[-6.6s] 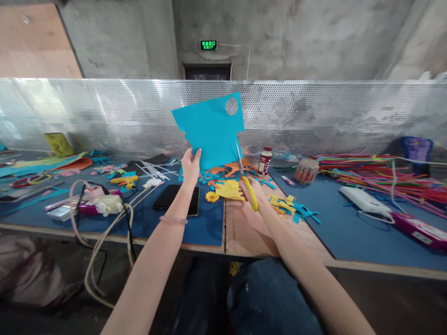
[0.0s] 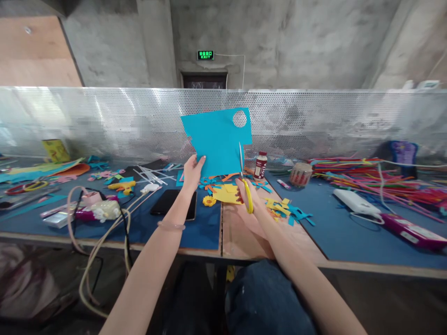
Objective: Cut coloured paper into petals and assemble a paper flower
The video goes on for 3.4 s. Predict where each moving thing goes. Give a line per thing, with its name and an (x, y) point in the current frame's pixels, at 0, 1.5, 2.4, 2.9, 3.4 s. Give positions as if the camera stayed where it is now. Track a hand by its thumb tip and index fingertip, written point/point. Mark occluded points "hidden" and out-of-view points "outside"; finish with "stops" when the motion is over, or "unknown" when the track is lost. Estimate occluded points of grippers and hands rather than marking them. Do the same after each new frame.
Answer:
turquoise paper sheet with a round hole: (218, 140) (226, 143) (220, 145) (204, 145) (233, 151)
scissors with yellow and red handles: (244, 180) hidden hidden hidden (297, 217)
left hand: (205, 157)/(206, 156) (210, 158)/(211, 157) (206, 159)/(207, 158) (195, 158)/(195, 162) (211, 161)/(212, 160)

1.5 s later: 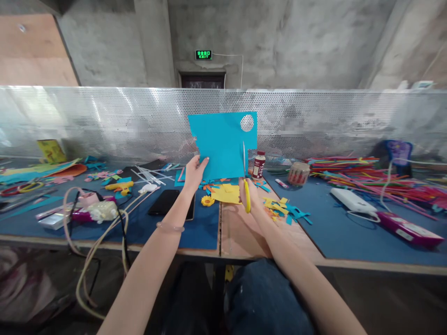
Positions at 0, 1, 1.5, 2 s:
turquoise paper sheet with a round hole: (223, 143) (218, 145) (202, 145) (231, 151)
left hand: (208, 158)/(209, 157) (204, 159)/(205, 158) (193, 158)/(193, 162) (209, 161)/(210, 160)

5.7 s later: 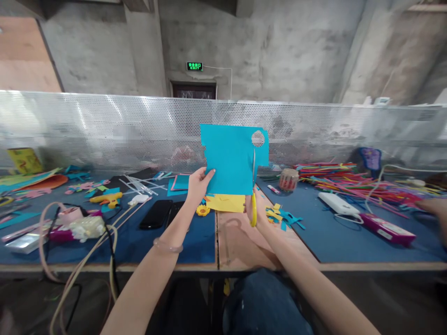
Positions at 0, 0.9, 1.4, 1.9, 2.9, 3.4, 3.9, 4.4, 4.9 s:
turquoise paper sheet with a round hole: (233, 159) (233, 159) (224, 156) (224, 158) (229, 160) (230, 162) (234, 164) (242, 170) (244, 171)
scissors with yellow and red handles: hidden hidden hidden hidden (313, 216) (316, 233) (306, 218) (300, 208) (298, 208)
left hand: (214, 171)/(215, 171) (212, 171)/(214, 171) (205, 168)/(207, 166) (205, 169)/(207, 166) (208, 171)/(211, 169) (209, 171)/(212, 170) (212, 173)/(214, 172) (216, 176)/(219, 174) (218, 176)/(221, 174)

